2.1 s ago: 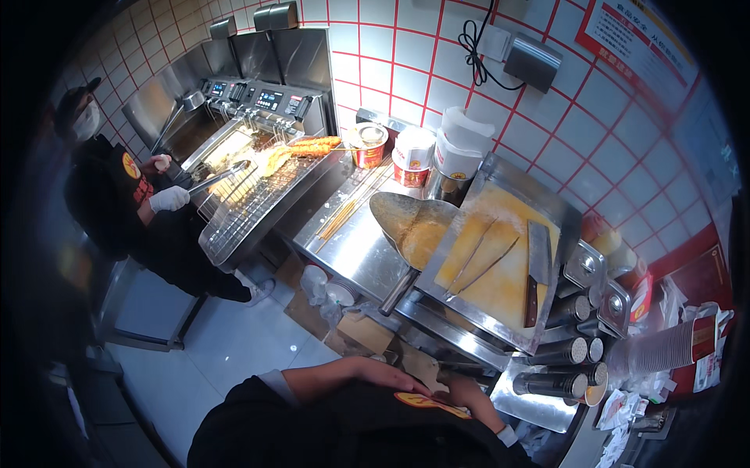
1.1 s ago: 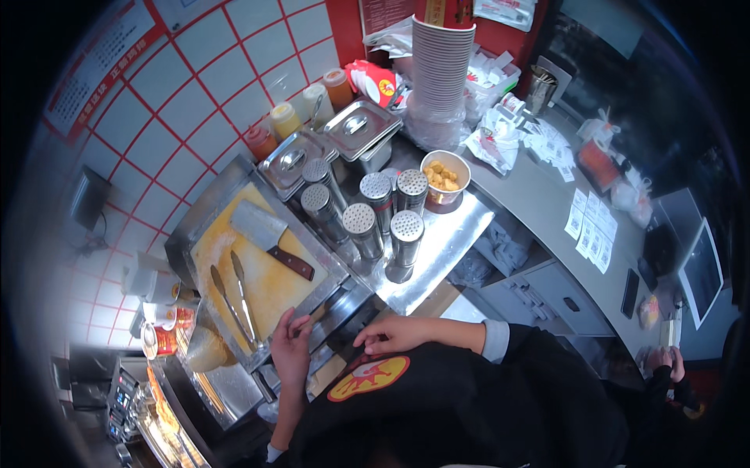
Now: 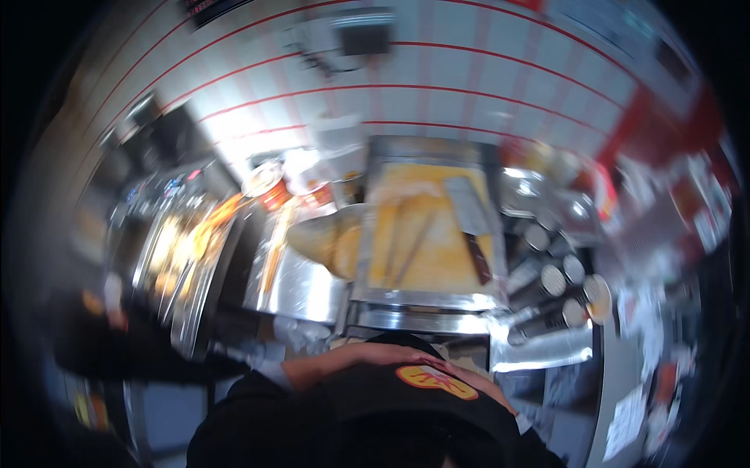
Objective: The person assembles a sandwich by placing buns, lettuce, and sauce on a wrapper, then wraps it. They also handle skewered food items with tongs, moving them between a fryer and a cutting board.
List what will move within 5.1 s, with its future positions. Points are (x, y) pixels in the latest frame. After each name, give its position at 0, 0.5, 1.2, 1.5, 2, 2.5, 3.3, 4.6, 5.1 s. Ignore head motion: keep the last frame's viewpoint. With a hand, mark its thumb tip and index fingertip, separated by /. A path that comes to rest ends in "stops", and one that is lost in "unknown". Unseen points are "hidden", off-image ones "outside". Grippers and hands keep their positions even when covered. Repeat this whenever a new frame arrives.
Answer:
metal tongs: (404, 243) (404, 243) (412, 225) (430, 237) (408, 265) (524, 261) (620, 246) (586, 294) (574, 309)
left hand: (422, 357)/(439, 362) (354, 391)/(363, 388) (320, 361)/(317, 362) (311, 287)/(315, 283) (394, 299)/(413, 285) (530, 262)/(539, 246) (615, 269)/(613, 265) (604, 283)/(595, 275) (580, 342)/(563, 320)
right hand: (445, 361)/(430, 367) (424, 344)/(408, 338) (415, 255)/(414, 241) (441, 253)/(443, 232) (392, 324)/(408, 282) (593, 388)/(595, 382) (604, 406)/(614, 404) (620, 391)/(624, 386) (552, 372)/(564, 328)

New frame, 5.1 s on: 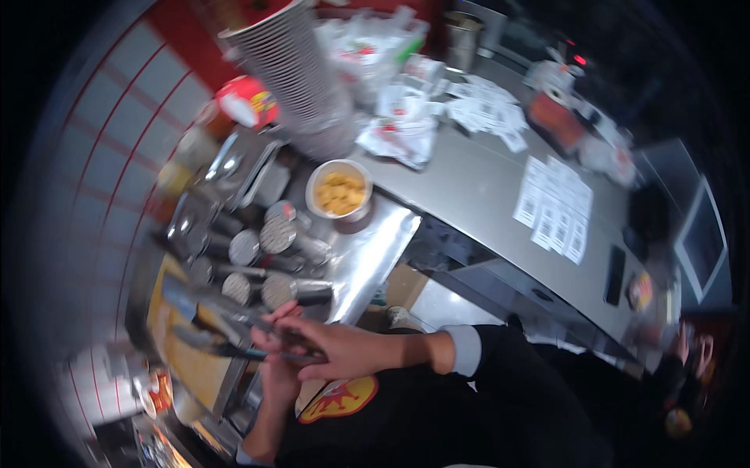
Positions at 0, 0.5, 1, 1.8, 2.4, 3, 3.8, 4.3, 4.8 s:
metal tongs: (240, 329) (188, 394) (202, 380) (153, 450) (148, 460) outside (180, 344) (175, 338) (156, 379)
scored fried sausage: (169, 437) (169, 437) (169, 437) (169, 437) (163, 458) (163, 464) (169, 354) (165, 344) (165, 344)
wooden skewer: hidden hidden (169, 415) hidden hidden hidden (214, 364) (203, 369) (203, 369)
red and white paper bag: hidden hidden (146, 363) (176, 444) outside outside outside (197, 433) (169, 370)
left hand: (268, 359)/(275, 314) (181, 408)/(176, 398) (153, 363)/(152, 368) outside outside outside outside (167, 435)/(172, 407) (156, 362)/(153, 341)
right hand: (307, 380)/(283, 321) (234, 407)/(217, 376) (225, 408)/(218, 380) (154, 421)/(147, 416) (138, 430)/(137, 431) (144, 440)/(140, 447) (199, 345)/(195, 322) (201, 336)/(204, 308) (191, 402)/(157, 341)

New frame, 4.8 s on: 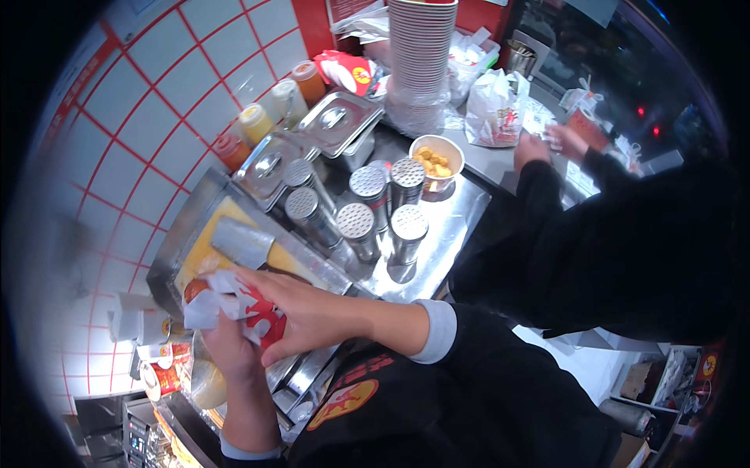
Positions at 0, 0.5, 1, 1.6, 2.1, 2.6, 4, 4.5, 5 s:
metal tongs: (293, 276) (293, 276) (293, 276) (293, 276) (222, 294) (221, 333) (226, 332) (245, 329) (247, 330)
scored fried sausage: (195, 289) (195, 289) (195, 289) (195, 289) (195, 289) (202, 312) (183, 327) (203, 342) (202, 343)
wooden skewer: (259, 330) (259, 330) (259, 330) (259, 330) (259, 330) (257, 324) (225, 434) hidden hidden
red and white paper bag: (240, 310) (540, 146) (567, 173) hidden hidden hidden hidden hidden hidden
left hand: (222, 297)/(216, 274) (242, 310)/(226, 259) (207, 351)/(211, 339) (226, 354)/(234, 367) (276, 349)/(280, 360) (286, 327)/(285, 339) (243, 440)/(244, 446) (164, 336)/(161, 345) (158, 343)/(160, 346)
right hand: (270, 354)/(238, 265) (497, 162)/(511, 150) (573, 167)/(563, 154) (314, 308)/(306, 291) (250, 289)/(254, 253) (265, 311)/(275, 303) (285, 318)/(269, 290) (303, 317)/(283, 287) (311, 325)/(285, 291)

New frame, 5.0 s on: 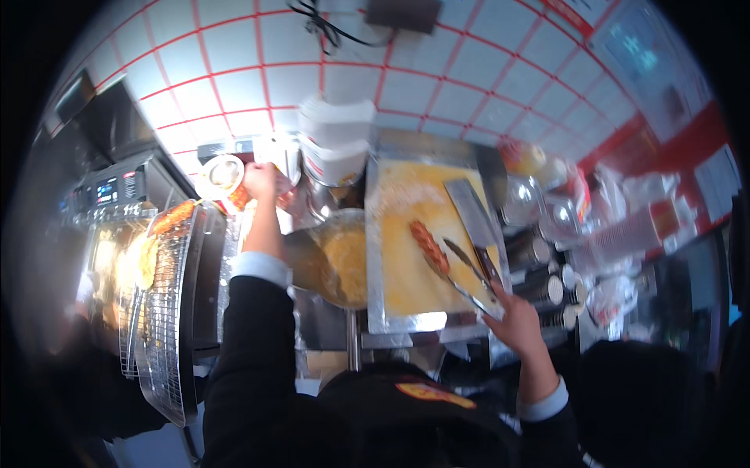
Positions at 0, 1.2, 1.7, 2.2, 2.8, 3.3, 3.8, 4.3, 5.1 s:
metal tongs: (471, 281) (476, 299) (483, 302) (480, 300) (551, 278) (454, 247) (461, 264) (442, 248) (306, 311)
scored fried sausage: (429, 247) (424, 275) (440, 280) (433, 290) (418, 233) (576, 256) hidden hidden hidden
red and white paper bag: (274, 161) (339, 255) (361, 264) (361, 271) (399, 250) (565, 272) (626, 351) hidden hidden
left hand: (267, 164)/(264, 167) (324, 257)/(327, 246) (354, 269)/(353, 270) (358, 273)/(356, 272) (377, 236)/(373, 230) (573, 234)/(581, 242) (620, 337)/(623, 331) (610, 336)/(614, 317) (336, 326)/(344, 321)
right hand: (485, 318)/(494, 282) (502, 327)/(502, 293) (506, 328)/(505, 294) (506, 315)/(498, 288) (569, 280)/(561, 244) (448, 264)/(452, 248) (494, 294)/(510, 273) (450, 282)/(458, 270) (343, 354)/(350, 340)

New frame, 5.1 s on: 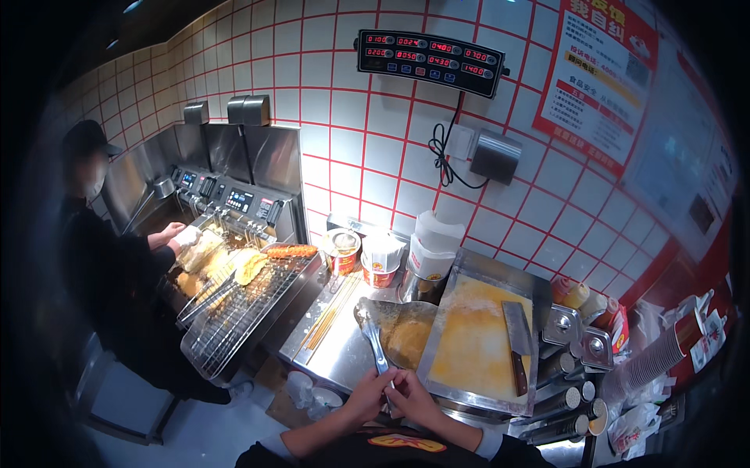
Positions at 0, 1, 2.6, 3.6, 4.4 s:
metal tongs: (375, 345) (298, 342) (412, 349) (478, 347) (480, 340)
large metal scoop: (402, 331) (402, 331) (402, 331) (385, 329) (365, 338)
left hand: (389, 369)/(395, 371) (306, 372)/(320, 361) (429, 382)/(435, 377) (383, 387)/(376, 393) (352, 393)/(353, 400)
right hand: (384, 391)/(393, 385) (514, 364)/(522, 359) (421, 391)/(430, 367) (475, 375)/(486, 351) (476, 371)/(485, 347)

